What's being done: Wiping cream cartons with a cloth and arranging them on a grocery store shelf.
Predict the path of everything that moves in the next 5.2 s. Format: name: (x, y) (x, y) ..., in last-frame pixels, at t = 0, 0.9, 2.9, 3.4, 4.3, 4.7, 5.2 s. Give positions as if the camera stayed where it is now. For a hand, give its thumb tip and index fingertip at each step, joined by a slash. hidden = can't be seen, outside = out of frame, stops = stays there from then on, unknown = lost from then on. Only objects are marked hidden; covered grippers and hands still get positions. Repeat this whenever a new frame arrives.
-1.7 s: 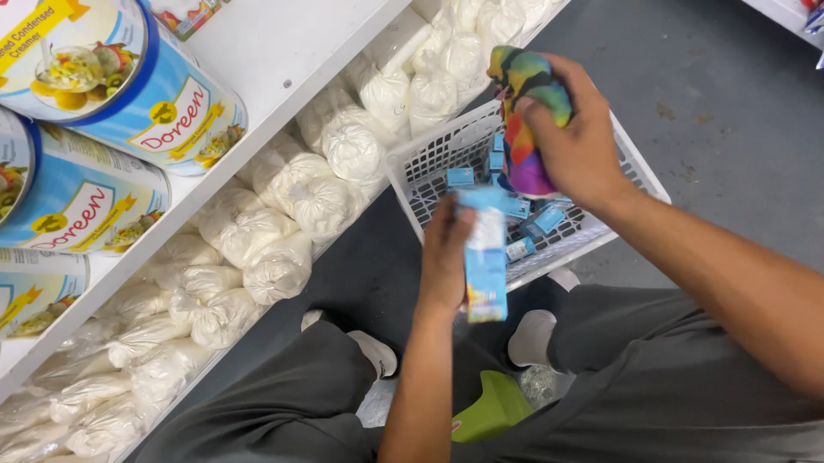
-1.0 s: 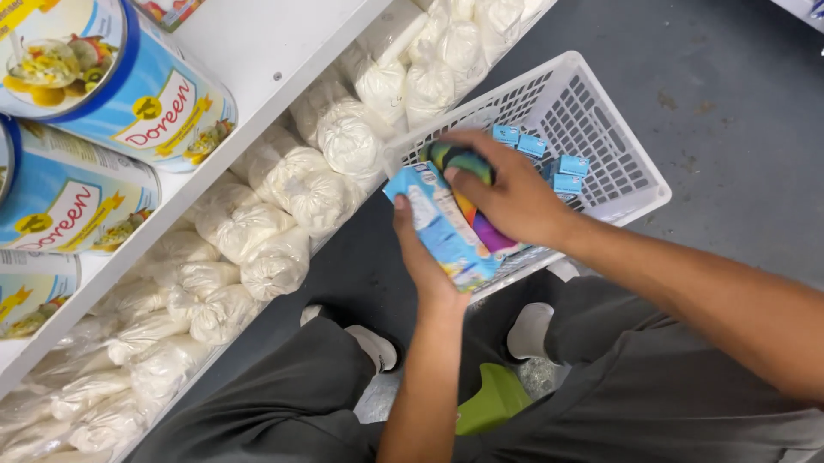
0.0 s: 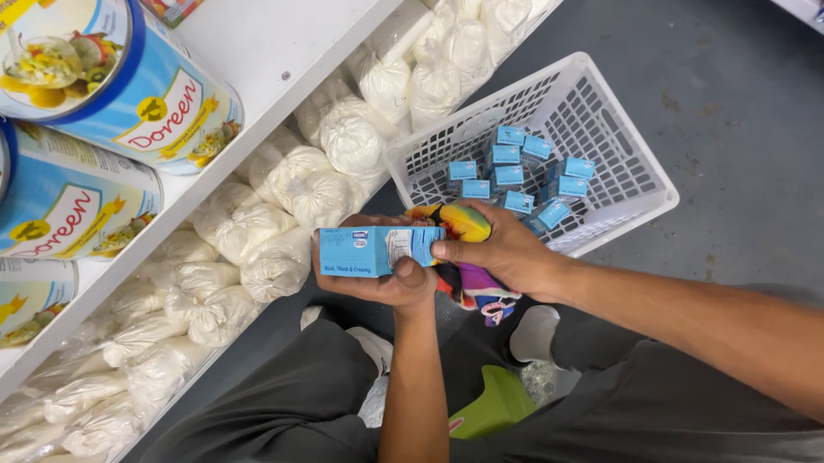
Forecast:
multicolored cloth: (469, 255) (520, 144) (506, 168) (506, 168) (508, 154) (506, 130) (479, 106)
blue cream carton: (380, 250) (446, 202) outside hidden hidden hidden hidden
blue cream carton: hidden (478, 184) (478, 184) (478, 184) (478, 184) (490, 208) (472, 183)
left hand: (406, 265)/(302, 249) (402, 187)/(433, 178) outside (444, 203)/(433, 188) (471, 191)/(466, 177) (480, 198)/(479, 193) (438, 135)/(447, 137)
right hand: (429, 256)/(433, 215) (519, 153)/(515, 114) unknown

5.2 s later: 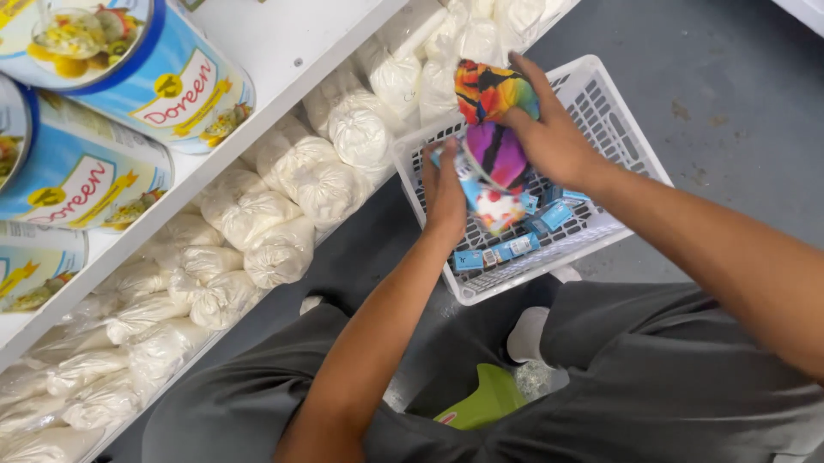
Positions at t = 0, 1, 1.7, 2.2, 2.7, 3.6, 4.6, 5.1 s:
multicolored cloth: (494, 118) (446, 203) (476, 149) (435, 167) (492, 183) (466, 154) (434, 258) (412, 223)
blue cream carton: (482, 193) (425, 128) (488, 212) (454, 224) (440, 165) (447, 179) (421, 174) (410, 160)
left hand: (450, 143)/(459, 145) (386, 93)/(432, 106) (437, 125)/(470, 137) (409, 133)/(445, 145) (385, 107)/(422, 113) (422, 140)/(459, 127) (394, 150)/(426, 144) (402, 151)/(439, 142)
right hand: (508, 122)/(505, 61) (447, 165)/(444, 140) (472, 142)/(462, 116) (438, 182)/(418, 144) (481, 121)/(456, 149) (476, 141)/(477, 106) (451, 257)/(432, 216) (431, 239)/(415, 205)

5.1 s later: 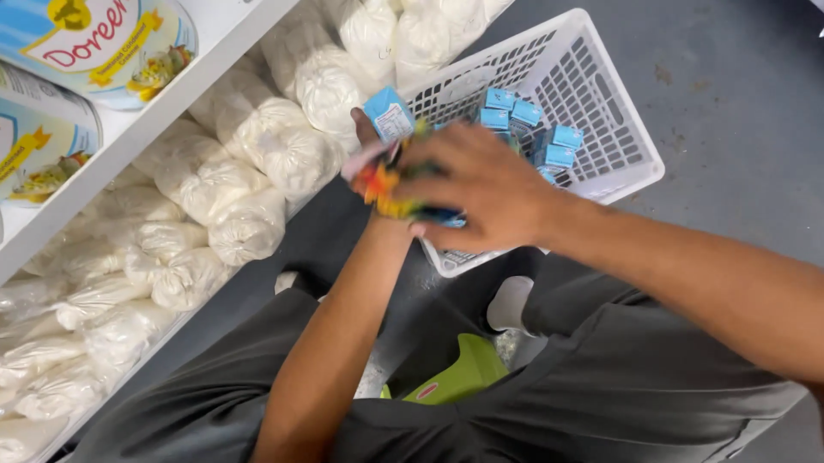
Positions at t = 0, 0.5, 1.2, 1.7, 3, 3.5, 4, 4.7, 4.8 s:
multicolored cloth: (399, 186) (425, 165) (494, 202) (442, 141) (448, 152) (452, 155) (438, 143) (454, 112) (435, 140)
blue cream carton: (397, 131) (399, 139) (438, 173) (452, 201) (420, 127) (434, 134) (421, 117) (463, 173) (461, 171)
left hand: (388, 121)/(428, 114) (369, 135)/(410, 136) (399, 144)/(443, 139) (440, 156)/(445, 151) (386, 128)/(419, 113) (390, 129)/(424, 115) (398, 113)/(449, 130) (396, 87)/(451, 112) (394, 93)/(446, 109)
right hand: (419, 214)/(403, 177) (435, 192)/(427, 161) (469, 187)/(465, 163) (451, 172)/(433, 134) (456, 191)/(425, 152) (456, 202)/(424, 151) (439, 206)/(408, 140) (449, 168)/(427, 92) (439, 196)/(410, 123)

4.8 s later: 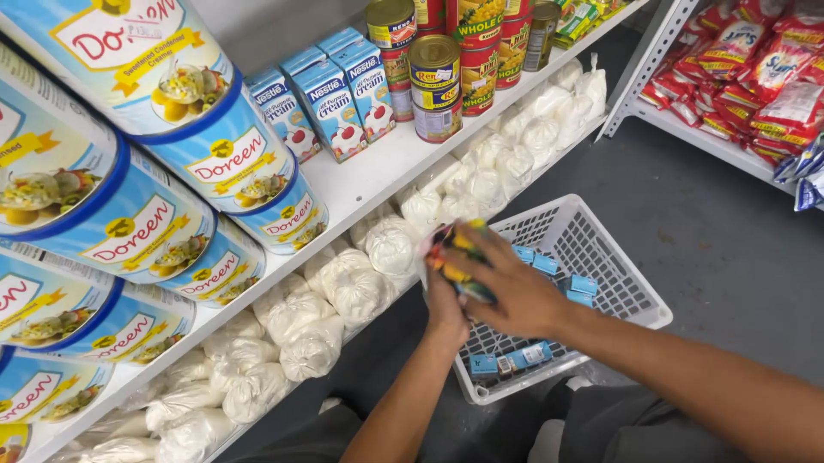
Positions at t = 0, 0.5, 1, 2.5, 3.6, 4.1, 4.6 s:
multicolored cloth: (461, 261) (509, 269) (511, 282) (522, 228) (511, 339) stops
blue cream carton: (480, 282) (472, 275) (456, 249) (475, 244) (406, 156) (326, 129) (325, 139)
left hand: (432, 230)/(467, 239) (459, 244)/(445, 234) (446, 230)/(418, 217) (500, 257)/(462, 226) (413, 191)/(375, 154) (406, 172)/(351, 163) (399, 146)/(349, 150)
right hand: (464, 300)/(444, 250) (479, 245)/(469, 214) (478, 277)/(478, 251) (522, 205)/(506, 194) (420, 177)/(413, 122) (343, 141)/(331, 94) (329, 122)/(307, 107)

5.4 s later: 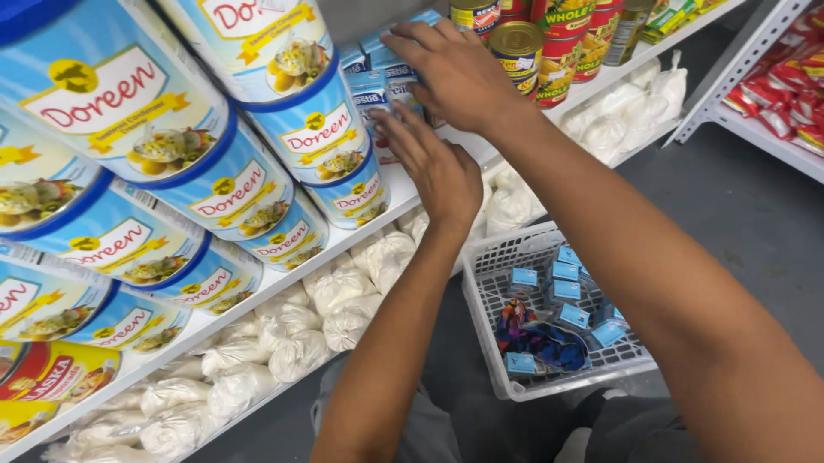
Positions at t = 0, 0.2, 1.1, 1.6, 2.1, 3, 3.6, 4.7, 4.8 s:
multicolored cloth: (541, 338) (541, 338) (541, 338) (533, 333) (527, 327) (524, 340) (560, 366) (573, 323) (572, 317)
blue cream carton: (524, 279) (524, 279) (524, 279) (524, 279) (524, 279) (501, 298) (496, 303) (471, 314) (471, 313)
left hand: (449, 150)/(400, 109) (460, 151)/(408, 114) (512, 154)/(453, 113) (522, 309)/(510, 295) (508, 304)/(510, 273) (505, 327)/(497, 328) (500, 328)/(502, 323) (476, 336)/(491, 324) (484, 333)/(489, 322)
right hand: (421, 86)/(392, 40) (420, 63)/(393, 44) (449, 113)/(452, 102) (539, 340)/(543, 336) (532, 369)/(535, 362) (525, 351)/(534, 343) (546, 339)/(558, 321) (551, 298)/(556, 283) (551, 296)/(557, 282)

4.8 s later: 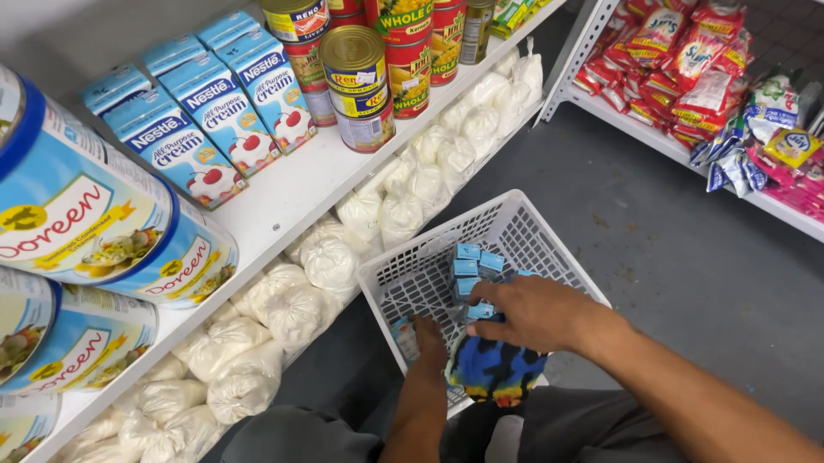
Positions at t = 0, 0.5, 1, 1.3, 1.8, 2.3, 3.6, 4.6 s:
multicolored cloth: (496, 364) (528, 330) (414, 302) (437, 236) (407, 311) (452, 265) (394, 276) (405, 320)
blue cream carton: (406, 338) (451, 348) (435, 410) (431, 399) (445, 416) (472, 443) hidden hidden
left hand: (428, 344)/(432, 330) (459, 328)/(446, 310) (438, 290)/(431, 271) (430, 285)/(435, 260) (433, 303)/(426, 285) (463, 306)/(425, 270) (412, 291)/(428, 267) (409, 278)/(431, 285)
right hand: (475, 330)/(481, 306) (508, 291)/(536, 275) (429, 334)/(431, 286) (453, 252)/(440, 217) (436, 346)/(400, 296) (450, 250)/(471, 249) (415, 345)/(395, 286) (439, 365)/(404, 278)

